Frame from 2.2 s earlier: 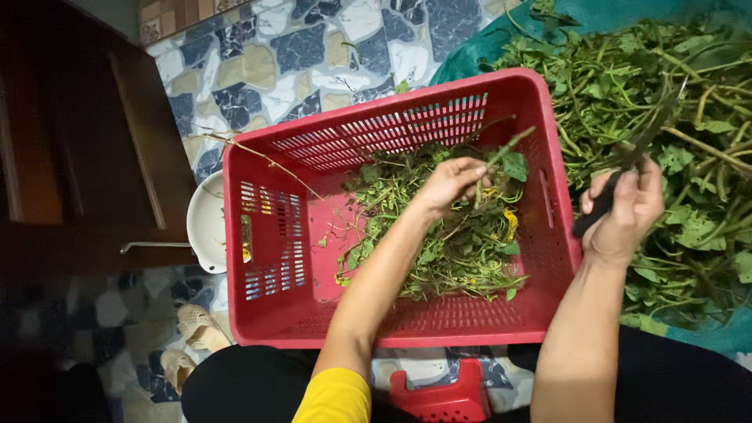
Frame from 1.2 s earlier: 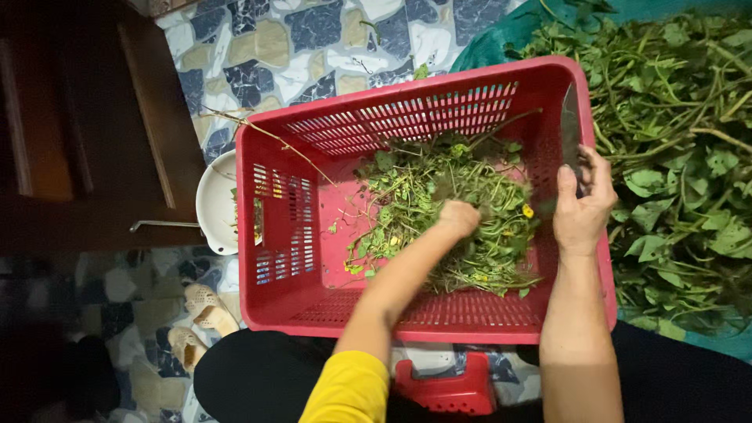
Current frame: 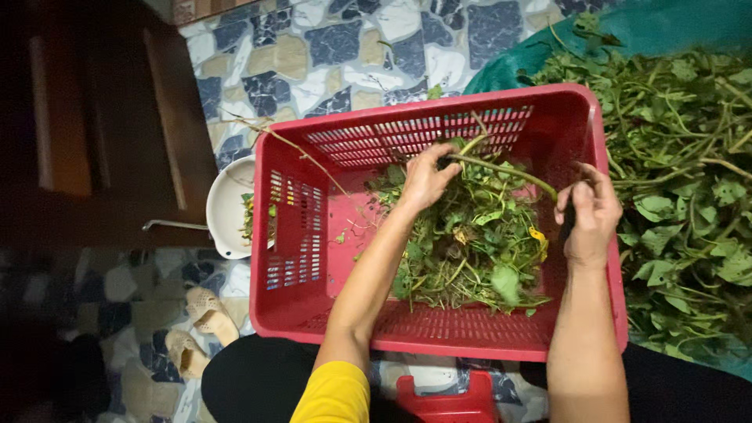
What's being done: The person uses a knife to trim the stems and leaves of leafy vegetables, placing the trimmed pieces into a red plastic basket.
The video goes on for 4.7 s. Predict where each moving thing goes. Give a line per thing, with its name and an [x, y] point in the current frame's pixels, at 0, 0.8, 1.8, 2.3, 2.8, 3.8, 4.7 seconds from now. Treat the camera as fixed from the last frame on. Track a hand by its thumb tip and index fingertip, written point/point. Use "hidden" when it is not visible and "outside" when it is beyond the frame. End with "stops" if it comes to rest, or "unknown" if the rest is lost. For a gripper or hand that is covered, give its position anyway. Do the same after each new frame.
black-handled knife: [572, 202] [544, 172] [533, 140] [480, 184] [535, 180] [646, 171] [482, 190]
long curved vine stem: [505, 170] [518, 149] hidden hidden hidden hidden hidden
leafy vine sprig: hidden hidden [438, 215] [485, 196] [655, 132] hidden hidden
left hand: [458, 169]/[453, 150] [457, 215]/[438, 162] [494, 208]/[499, 204] [461, 163]/[471, 152] [421, 238]/[412, 228] [482, 194]/[463, 176] [452, 147]/[457, 138]
right hand: [580, 182]/[581, 164] [549, 189]/[543, 169] [558, 164]/[575, 149] [494, 213]/[499, 183] [664, 171]/[658, 183] [667, 166]/[628, 175] [505, 219]/[495, 180]

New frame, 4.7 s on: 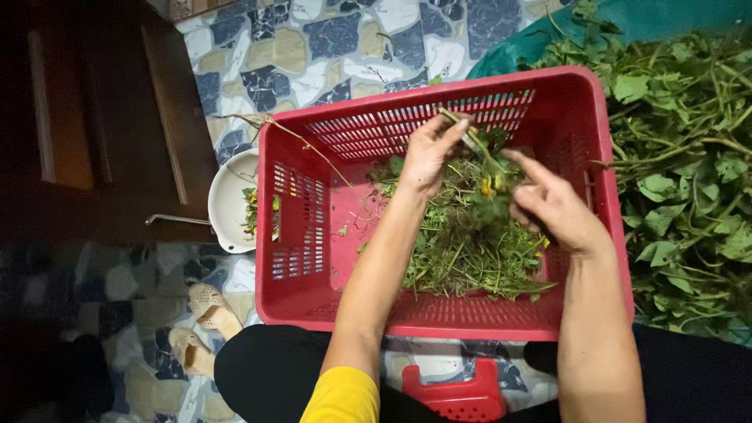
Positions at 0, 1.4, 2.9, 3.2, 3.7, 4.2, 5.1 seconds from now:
black-handled knife: [493, 165] [603, 152] [528, 154] [565, 131] [614, 140] [645, 146] [688, 153]
leafy vine stem: [479, 153] [556, 170] hidden hidden hidden hidden hidden
green stem with broad leaves: hidden hidden [524, 169] [537, 152] [558, 133] [560, 161] hidden
left hand: [462, 125]/[466, 118] [461, 191]/[461, 196] [504, 201]/[504, 178] [484, 210]/[477, 188] [471, 196]/[456, 164] [546, 172]/[548, 172] [456, 220]/[452, 218]
right hand: [518, 190]/[505, 156] [622, 153]/[584, 162] [546, 178]/[559, 163] [580, 159]/[580, 143] [620, 142]/[605, 139] [666, 111]/[658, 117] [734, 150]/[676, 139]

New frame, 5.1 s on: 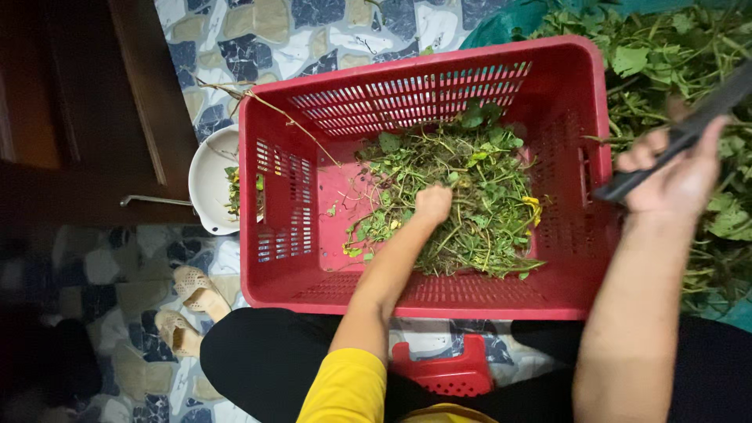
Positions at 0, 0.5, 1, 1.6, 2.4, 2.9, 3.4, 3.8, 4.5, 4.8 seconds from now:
black-handled knife: [684, 133] [473, 155] [539, 154] [604, 141] [582, 157] [523, 166] [686, 142] [686, 162] [616, 49] [693, 92]
thin leafy sprig: hidden [472, 161] [514, 160] [553, 161] hidden hidden hidden hidden hidden hidden
thick stem with small leaves: hidden hidden hidden hidden [477, 145] [520, 152] hidden hidden hidden hidden
left hand: [448, 203]/[444, 201] [463, 171]/[459, 166] [490, 180]/[496, 163] [478, 164]/[472, 134] [461, 144]/[466, 141] [463, 156]/[470, 155] [466, 201]/[453, 164] [450, 246]/[466, 222] [456, 129]/[467, 110] [438, 132]/[446, 117]
right hand: [730, 130]/[673, 119] [501, 176]/[494, 153] [564, 154]/[523, 162] [622, 152]/[566, 149] [600, 160]/[537, 143] [540, 164]/[498, 159] [735, 119]/[677, 131] outside/[731, 122] [637, 25]/[615, 39] [742, 47]/[712, 61]

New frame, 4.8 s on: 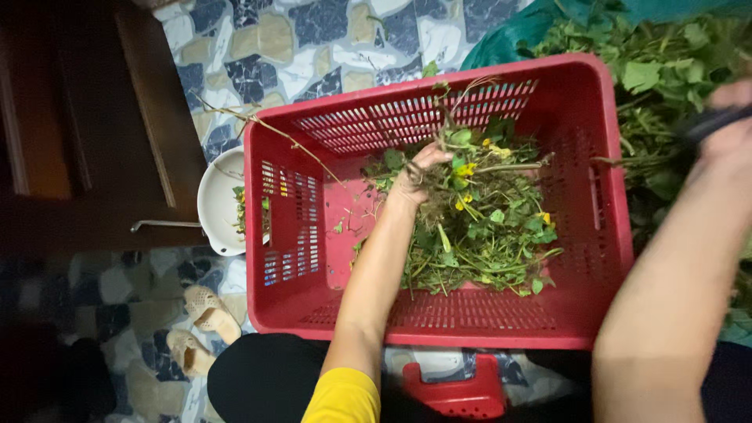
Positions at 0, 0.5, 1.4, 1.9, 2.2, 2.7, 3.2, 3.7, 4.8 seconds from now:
black-handled knife: [717, 121] [569, 168] [599, 161] [493, 173] [567, 149] [500, 166] [490, 183] [507, 146] hidden
tangled vine with roots: [470, 170] [495, 171] [514, 179] [484, 172] [485, 158] [488, 171] [486, 163] [526, 163] hidden
left hand: [446, 160]/[454, 143] [459, 173]/[469, 161] [496, 189]/[496, 176] [485, 191]/[482, 182] [467, 178]/[474, 174] [458, 180]/[466, 172] [451, 177]/[461, 171] [501, 170]/[510, 167] [497, 263]/[508, 248]
right hand: outside/[737, 90] [586, 169]/[546, 155] [626, 156]/[573, 154] [502, 200]/[507, 162] [567, 170]/[560, 160] [513, 195]/[529, 146] [511, 210]/[532, 168] [531, 172]/[544, 153] [703, 173]/outside

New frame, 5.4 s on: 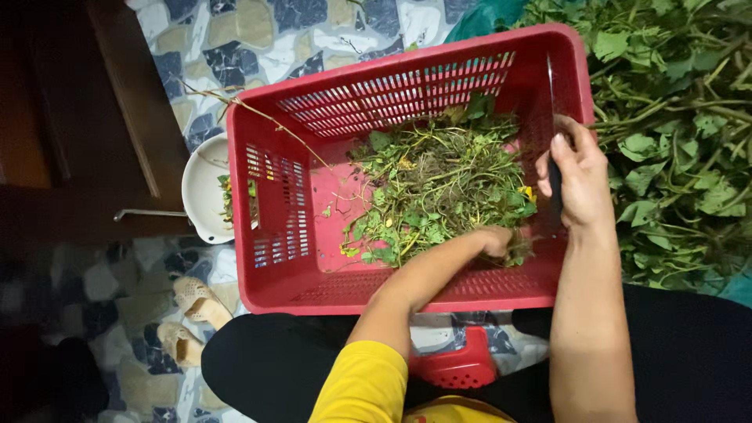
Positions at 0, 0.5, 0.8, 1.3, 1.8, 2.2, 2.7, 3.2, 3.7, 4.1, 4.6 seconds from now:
black-handled knife: [553, 143] [576, 134] [545, 131] [528, 106] [525, 102] [667, 23] [449, 161] [482, 137] [518, 111] [589, 144] [517, 150]
long thick green stalk: [511, 244] [500, 77] [493, 103] [481, 123] [478, 136] [480, 129] [504, 142] [485, 153] [531, 106] hidden hidden
short thick stalk with roots: hidden hidden hidden hidden hidden hidden hidden hidden hidden [432, 181] [452, 172]
left hand: [509, 251]/[506, 241] [483, 109]/[493, 93] [481, 134]/[494, 121] [451, 143]/[448, 127] [447, 156]/[444, 157] [447, 157]/[453, 144] [440, 159]/[453, 153] [462, 170]/[470, 167] [473, 156]/[477, 147] [429, 189]/[432, 184] [454, 157]/[456, 161]
right hand: [560, 138]/[556, 120] [586, 143]/[579, 109] [566, 139]/[536, 110] [537, 136]/[539, 121] [543, 134]/[552, 122] [662, 79]/[749, 30] [471, 174]/[481, 138] [595, 87]/[629, 64] [541, 134]/[537, 116] [615, 122]/[606, 124] [522, 151]/[506, 142]

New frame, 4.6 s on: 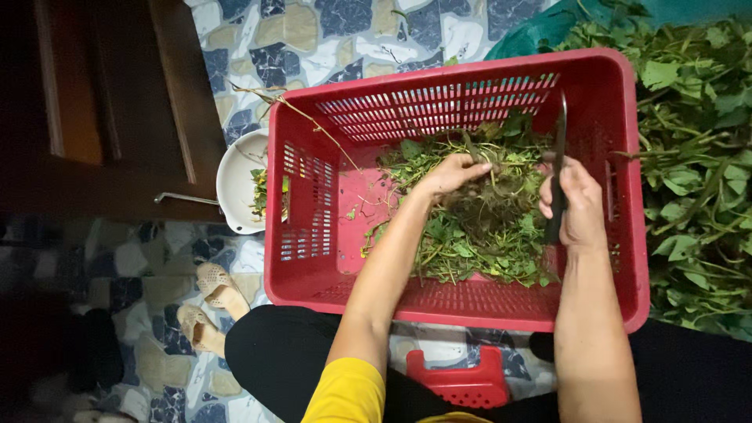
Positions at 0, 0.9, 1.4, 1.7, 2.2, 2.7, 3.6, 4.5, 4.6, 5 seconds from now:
black-handled knife: [558, 167] [492, 173] [550, 171] [549, 170] [501, 161] [525, 182] [667, 175] [546, 171] [540, 173] [527, 174]
short thick stalk with roots: [484, 182] [453, 152] [461, 155] [451, 150] [465, 152] [467, 154] hidden hidden hidden hidden
curved bare stem with roots: hidden hidden hidden hidden hidden hidden [467, 200] [493, 143] [499, 139] [529, 147]
left hand: [489, 168]/[489, 172] [467, 149]/[460, 149] [478, 156]/[474, 154] [468, 151]/[462, 142] [477, 160]/[467, 141] [474, 159]/[461, 146] [464, 210]/[465, 196] [473, 162]/[484, 160] [473, 161]/[487, 161] [479, 169]/[493, 177]
right hand: [564, 169]/[548, 158] [502, 194]/[522, 153] [554, 166]/[544, 155] [559, 166]/[566, 146] [508, 183]/[517, 151] [522, 180]/[537, 149] [695, 176]/[654, 161] [555, 171]/[536, 152] [549, 172]/[532, 153] [533, 176]/[525, 148]

